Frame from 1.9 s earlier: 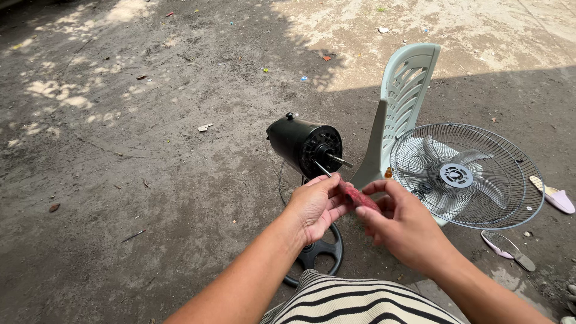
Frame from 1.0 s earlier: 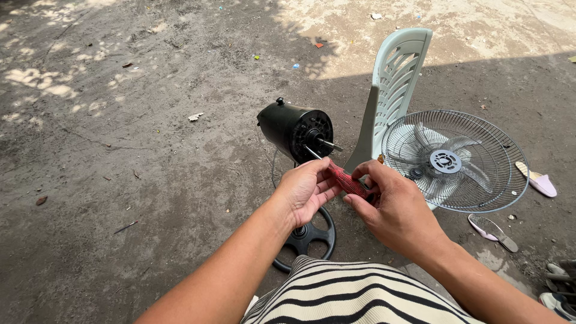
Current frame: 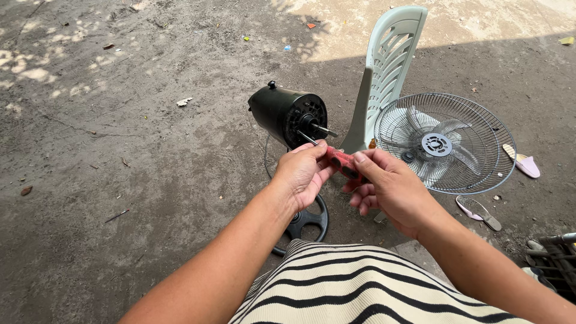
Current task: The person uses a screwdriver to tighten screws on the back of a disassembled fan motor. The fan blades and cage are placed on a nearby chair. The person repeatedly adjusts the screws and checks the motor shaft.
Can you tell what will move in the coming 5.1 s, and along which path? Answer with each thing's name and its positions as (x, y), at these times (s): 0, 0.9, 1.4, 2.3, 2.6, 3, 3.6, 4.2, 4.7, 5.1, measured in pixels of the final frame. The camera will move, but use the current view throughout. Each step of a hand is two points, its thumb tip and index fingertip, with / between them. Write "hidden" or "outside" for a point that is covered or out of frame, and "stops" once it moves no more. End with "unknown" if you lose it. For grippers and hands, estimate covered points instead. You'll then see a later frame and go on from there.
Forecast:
right hand: (355, 157)/(345, 166) (342, 174)/(346, 153) (350, 168)/(359, 151) (344, 174)/(350, 154) (344, 173)/(350, 154) (345, 168)/(345, 154) (346, 173)/(356, 148) (347, 174)/(354, 153) (347, 172)/(356, 145) (355, 159)/(352, 152)

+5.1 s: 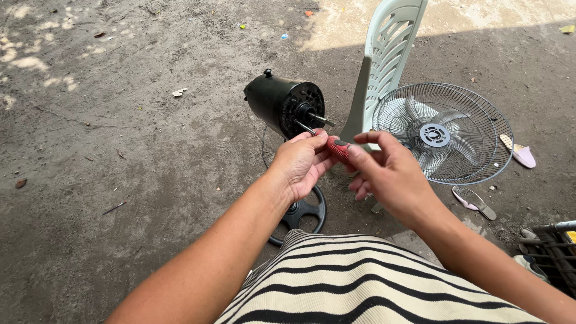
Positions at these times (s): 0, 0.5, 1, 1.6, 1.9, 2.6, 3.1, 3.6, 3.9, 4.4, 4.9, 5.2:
right hand: (352, 153)/(350, 145) (346, 162)/(349, 139) (348, 162)/(356, 138) (347, 161)/(351, 139) (347, 161)/(351, 142) (345, 166)/(349, 142) (341, 172)/(348, 140) (343, 184)/(334, 176) (322, 189)/(313, 184) (322, 191)/(314, 187) (370, 131)/(347, 149) (353, 154)/(367, 134)

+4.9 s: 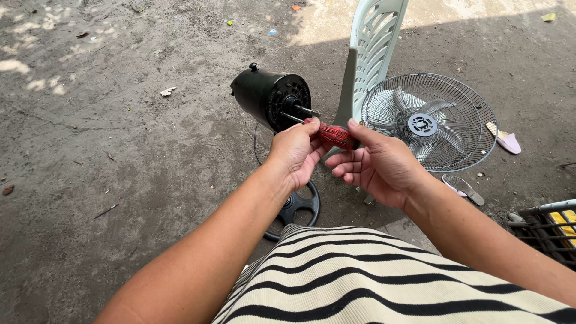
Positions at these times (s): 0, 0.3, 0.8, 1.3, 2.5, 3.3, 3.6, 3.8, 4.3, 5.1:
red-handled screwdriver: (324, 131) (328, 130) (324, 137) (326, 137) (323, 139) (323, 138) (322, 137) (321, 136) (321, 140) (320, 144)
left hand: (315, 119)/(321, 123) (314, 118)/(322, 122) (310, 123)/(319, 124) (314, 124)/(317, 125) (310, 125)/(318, 133) (313, 122)/(319, 130) (309, 122)/(316, 129) (306, 124)/(315, 128) (309, 129)/(316, 134) (282, 117)/(289, 119)
right hand: (357, 123)/(336, 141) (341, 145)/(355, 126) (333, 147)/(339, 133) (334, 150)/(343, 129) (333, 152)/(337, 136) (332, 156)/(340, 132) (331, 155)/(335, 130) (333, 151)/(334, 137) (328, 153)/(331, 136) (335, 159)/(335, 141)

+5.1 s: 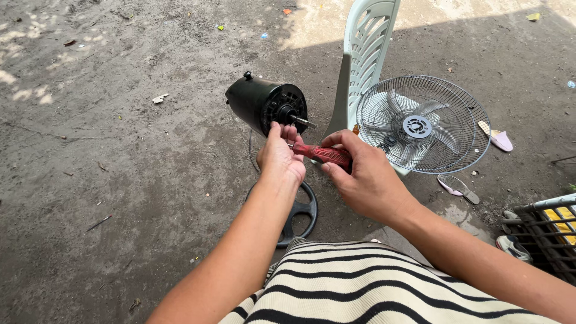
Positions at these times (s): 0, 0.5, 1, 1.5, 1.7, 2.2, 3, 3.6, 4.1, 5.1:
red-handled screwdriver: (311, 151) (336, 139) (345, 133) (377, 86) (385, 90) (422, 79) (494, 75) (507, 95) (505, 74) (465, 99)
small dark screw: hidden (288, 126) hidden hidden hidden (394, 91) (472, 90) (475, 105) (479, 83) hidden
left hand: (272, 123)/(280, 125) (276, 123)/(280, 128) (292, 119)/(293, 128) (338, 98)/(336, 122) (342, 106)/(334, 131) (381, 95)/(384, 77) (482, 92)/(474, 92) (475, 103)/(479, 100) (482, 88)/(475, 86) (446, 111)/(438, 109)
right hand: (326, 166)/(326, 148) (360, 151)/(355, 138) (368, 142)/(353, 140) (346, 108)/(343, 109) (351, 110)/(347, 112) (403, 94)/(392, 95) (471, 93)/(459, 95) (482, 102)/(470, 109) (486, 81)/(475, 92) (454, 111)/(449, 115)

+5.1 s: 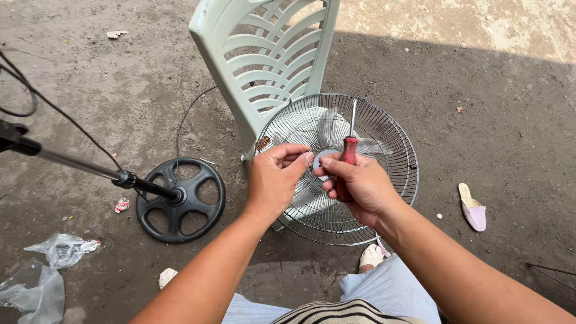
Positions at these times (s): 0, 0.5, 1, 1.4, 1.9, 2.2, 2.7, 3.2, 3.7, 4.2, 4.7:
red-handled screwdriver: (349, 149) (347, 159) (345, 157) (351, 154) (310, 126) (224, 133) (119, 158) (114, 105) (96, 80) (87, 76) (85, 71)
left hand: (310, 156)/(310, 149) (306, 164)/(304, 162) (313, 167)/(306, 166) (304, 147)/(310, 149) (299, 156)/(308, 140) (183, 166)/(191, 166) (44, 157)/(74, 147) (26, 140)/outside (46, 143)/outside (45, 145)/outside (43, 141)/outside
right hand: (327, 160)/(323, 162) (330, 166)/(330, 170) (331, 166)/(332, 169) (341, 155)/(326, 155) (296, 128)/(287, 127) (202, 152)/(207, 140) (93, 163)/(101, 168) (79, 117)/(95, 105) (67, 97)/(83, 80) (59, 94)/(77, 84) (59, 83)/(81, 86)

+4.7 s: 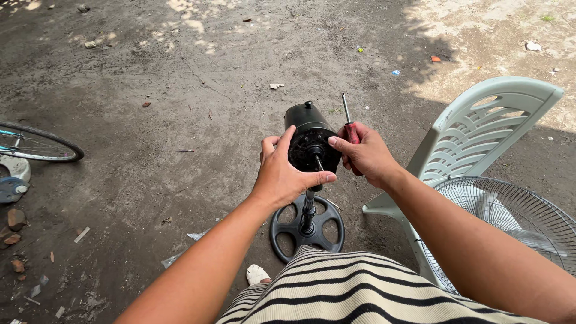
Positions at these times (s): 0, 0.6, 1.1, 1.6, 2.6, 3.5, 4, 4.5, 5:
red-handled screwdriver: (351, 132) (350, 132) (349, 134) (350, 133) (351, 135) (354, 157) (346, 170) (351, 185) (347, 179)
left hand: (333, 181)/(288, 126) (333, 183)/(286, 129) (292, 151)/(285, 140) (296, 146)/(284, 136) (295, 148)/(284, 145) (304, 143)/(302, 119) (305, 141)/(304, 119) (308, 149)/(306, 127) (308, 151)/(308, 130)
right hand: (331, 138)/(340, 141) (330, 137)/(337, 139) (332, 138)/(335, 139) (335, 137)/(337, 140) (335, 138)/(339, 140) (332, 164)/(337, 156) (328, 168)/(332, 173) (337, 175)/(335, 180) (336, 171)/(333, 180)

